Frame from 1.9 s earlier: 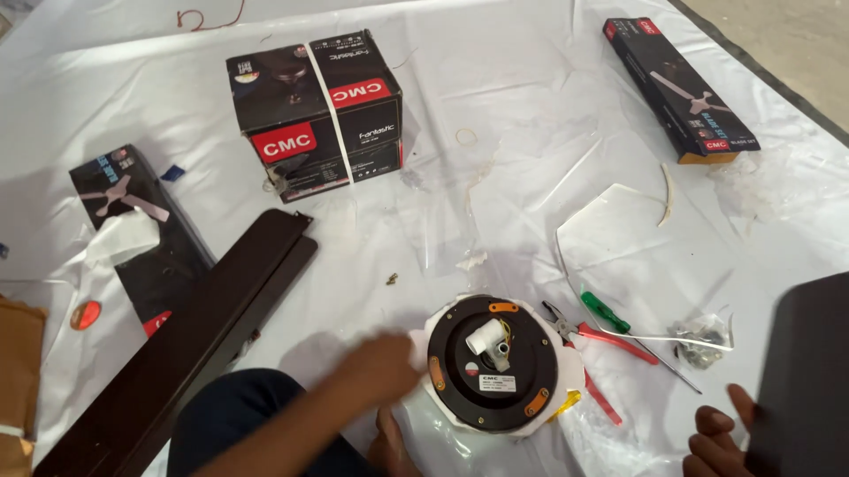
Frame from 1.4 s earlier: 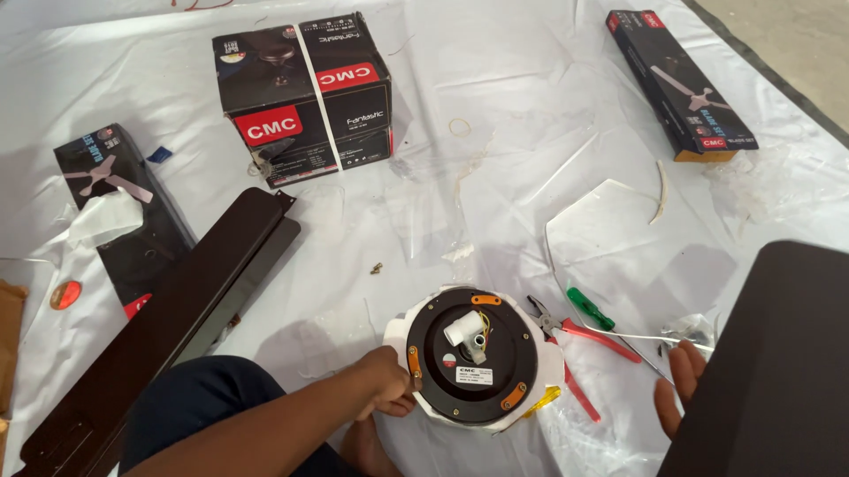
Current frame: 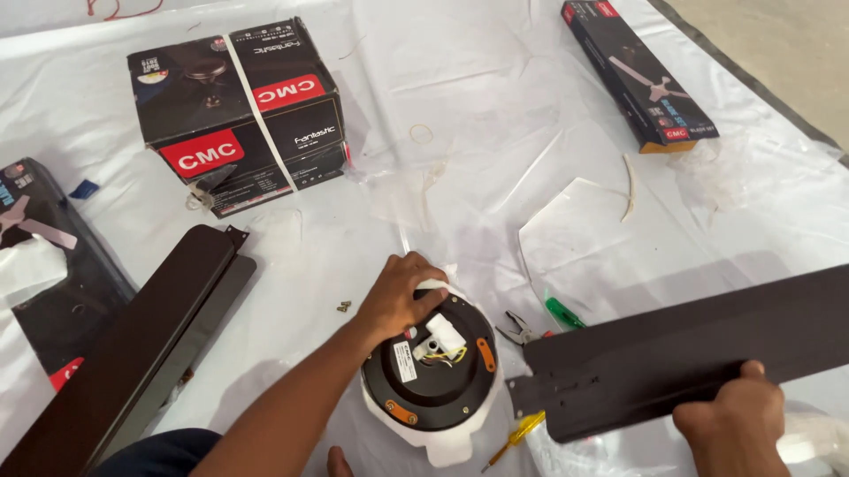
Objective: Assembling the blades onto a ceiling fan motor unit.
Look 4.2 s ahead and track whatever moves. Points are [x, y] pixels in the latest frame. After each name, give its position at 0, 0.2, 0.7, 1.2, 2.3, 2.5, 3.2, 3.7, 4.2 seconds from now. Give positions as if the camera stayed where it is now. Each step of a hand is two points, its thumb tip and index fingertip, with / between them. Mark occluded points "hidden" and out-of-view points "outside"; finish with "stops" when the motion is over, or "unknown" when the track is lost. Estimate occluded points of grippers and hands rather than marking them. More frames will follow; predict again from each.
dark brown fan blade: [690, 351] [680, 324] [667, 325] [655, 325] [647, 326] [647, 326] [636, 323] [625, 330] [625, 328]
left hand: [445, 296]/[444, 282] [444, 289]/[445, 280] [501, 417]/[501, 391] [502, 417]/[492, 359] [474, 411]/[487, 353] [487, 412]/[483, 371] [491, 420]/[483, 368] [503, 417]/[506, 384] [342, 298]/[345, 282]
right hand: [712, 365]/[730, 356] [714, 337]/[701, 315] [684, 344]/[696, 344] [671, 345]/[685, 343] [666, 342]/[678, 340] [665, 343]/[680, 343] [651, 337]/[667, 340] [652, 331]/[668, 360] [667, 319]/[669, 313]

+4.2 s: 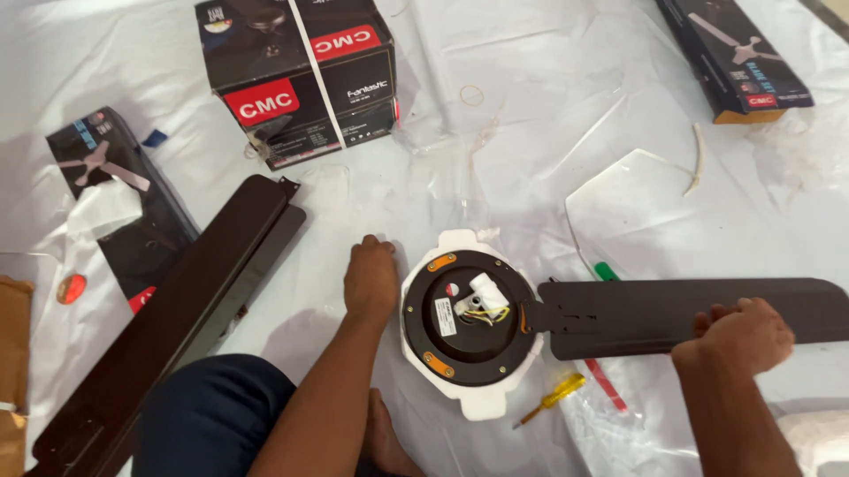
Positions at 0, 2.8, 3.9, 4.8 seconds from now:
dark brown fan blade: [690, 317] [726, 327] [717, 330] [715, 335]
left hand: [389, 266]/[392, 251] [524, 360]/[515, 349] [538, 397]/[524, 342] [540, 395]/[522, 342]
right hand: [743, 310]/[746, 303] [581, 297]/[572, 294] [581, 283]/[579, 284] [574, 285]/[571, 285]

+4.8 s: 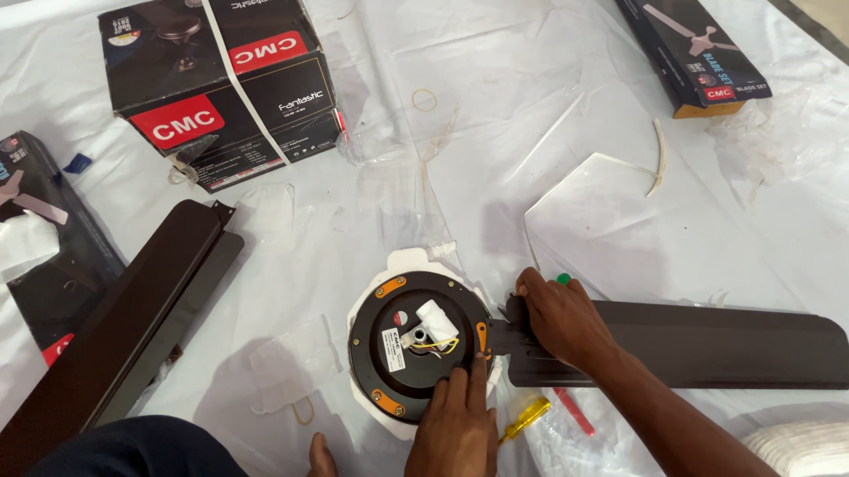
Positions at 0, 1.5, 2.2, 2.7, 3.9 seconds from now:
dark brown fan blade: [677, 346] [680, 366] [655, 358] [639, 345] [627, 347]
left hand: [493, 418]/[474, 358] [555, 379]/[575, 377] [556, 367]/[575, 370] stops
right hand: [529, 293]/[526, 293] [503, 343]/[505, 329] [497, 335]/[492, 326] stops

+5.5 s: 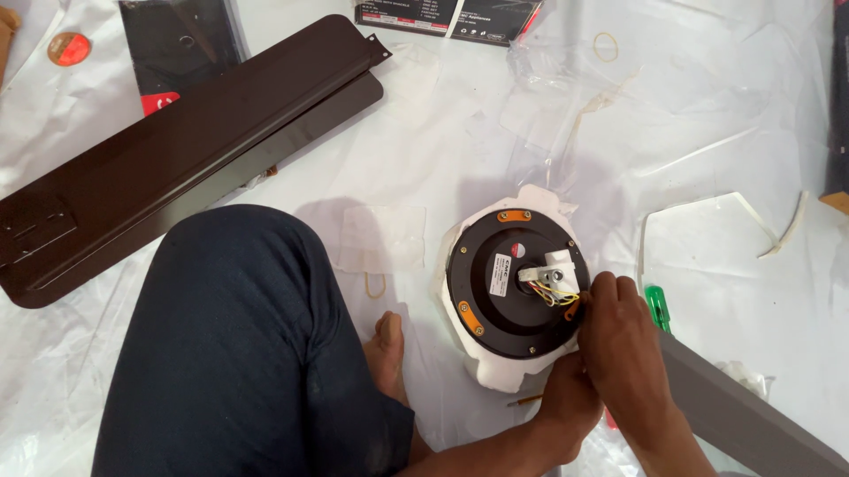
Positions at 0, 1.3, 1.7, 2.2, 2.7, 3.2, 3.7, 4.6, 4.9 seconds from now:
dark brown fan blade: [730, 407] [725, 407] [724, 409] [722, 408] [721, 406] [719, 407] [720, 407] [743, 408] [748, 408]
left hand: [607, 370]/[621, 367] [599, 360]/[621, 363] [601, 361]/[621, 366] [597, 365]/[618, 366] [600, 366]/[620, 367] [604, 373]/[622, 365] [592, 370]/[611, 368] [586, 352]/[578, 300] [598, 351]/[585, 306]
right hand: [589, 296]/[597, 301] [582, 292]/[598, 309] [586, 289]/[597, 304] [584, 290]/[596, 301] [584, 290]/[596, 303] [588, 287]/[600, 304] [577, 343]/[606, 279] [613, 381]/[615, 282] [616, 384]/[617, 284]

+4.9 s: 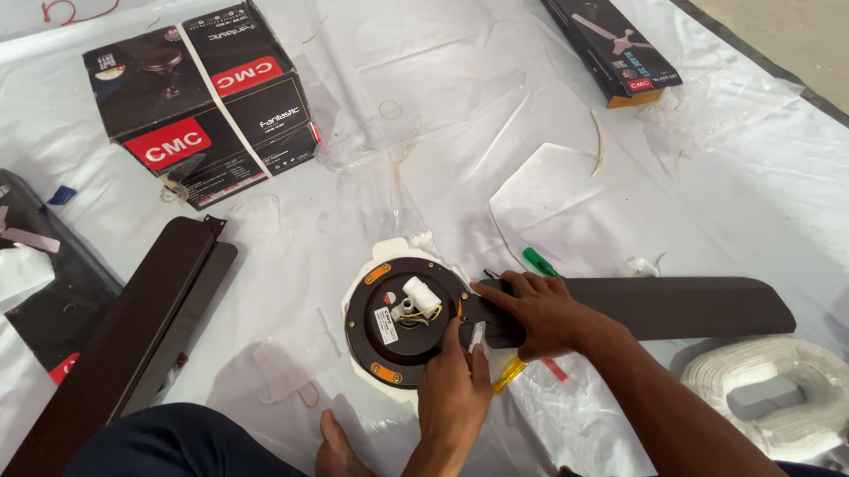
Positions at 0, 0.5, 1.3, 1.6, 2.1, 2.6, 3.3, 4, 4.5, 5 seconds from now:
dark brown fan blade: [637, 309] [639, 307] [637, 312] [617, 311] stops
yellow-handled screwdriver: [507, 376] [507, 376] [507, 376] [474, 400] [532, 338] [500, 308] [503, 308] [497, 309] [467, 303] [469, 306]
left hand: [481, 349]/[458, 319] [498, 337]/[468, 324] [460, 347]/[466, 333] [452, 357]/[457, 346] [455, 382]/[448, 397] [487, 394]/[481, 392] [498, 375]/[497, 352] [497, 375]/[497, 356] [500, 376]/[497, 355] [499, 379]/[492, 372]
right hand: [525, 361]/[475, 286] [530, 362]/[475, 287] [519, 375]/[475, 293] [500, 389]/[495, 384] [513, 355]/[509, 343] [486, 316]/[486, 302] [483, 319]/[483, 304] [478, 321]/[479, 307] [457, 321]/[437, 308] [449, 321]/[433, 312]

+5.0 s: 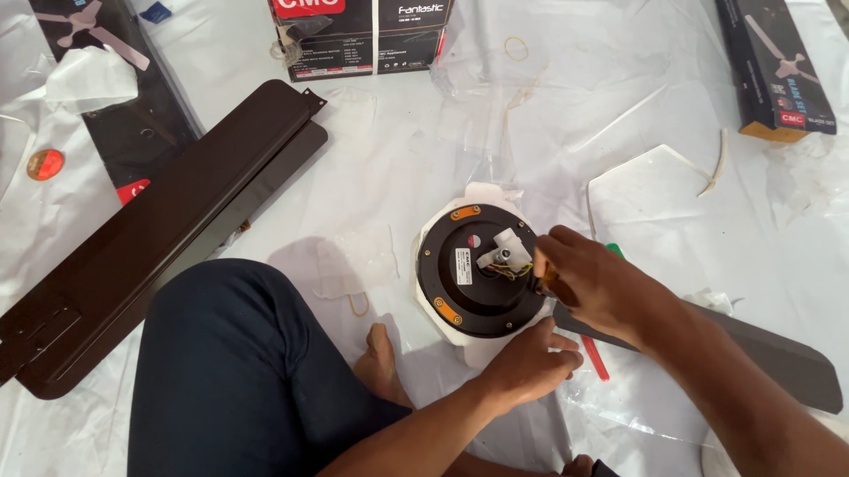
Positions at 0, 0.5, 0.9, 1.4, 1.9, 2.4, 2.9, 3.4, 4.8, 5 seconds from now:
yellow-handled screwdriver: [550, 278] [571, 291] [575, 287] [574, 289] [563, 285] [629, 256] [601, 273] [577, 288] [540, 290] [540, 275]
left hand: [574, 360]/[559, 350] [576, 359]/[562, 332] [573, 352]/[576, 343] [576, 328]/[585, 338] [559, 328]/[575, 330] [560, 331]/[573, 340] [557, 398]/[551, 399] [576, 370]/[572, 359] [568, 345]/[587, 320] [564, 348]/[586, 324]
right hand: [551, 287]/[538, 272] [573, 297]/[571, 285] [571, 290]/[573, 279] [568, 290]/[573, 281] [558, 295]/[563, 281] [608, 265]/[609, 254] [651, 322]/[639, 321] [571, 287]/[572, 286] [561, 300]/[539, 282] [546, 289]/[542, 282]

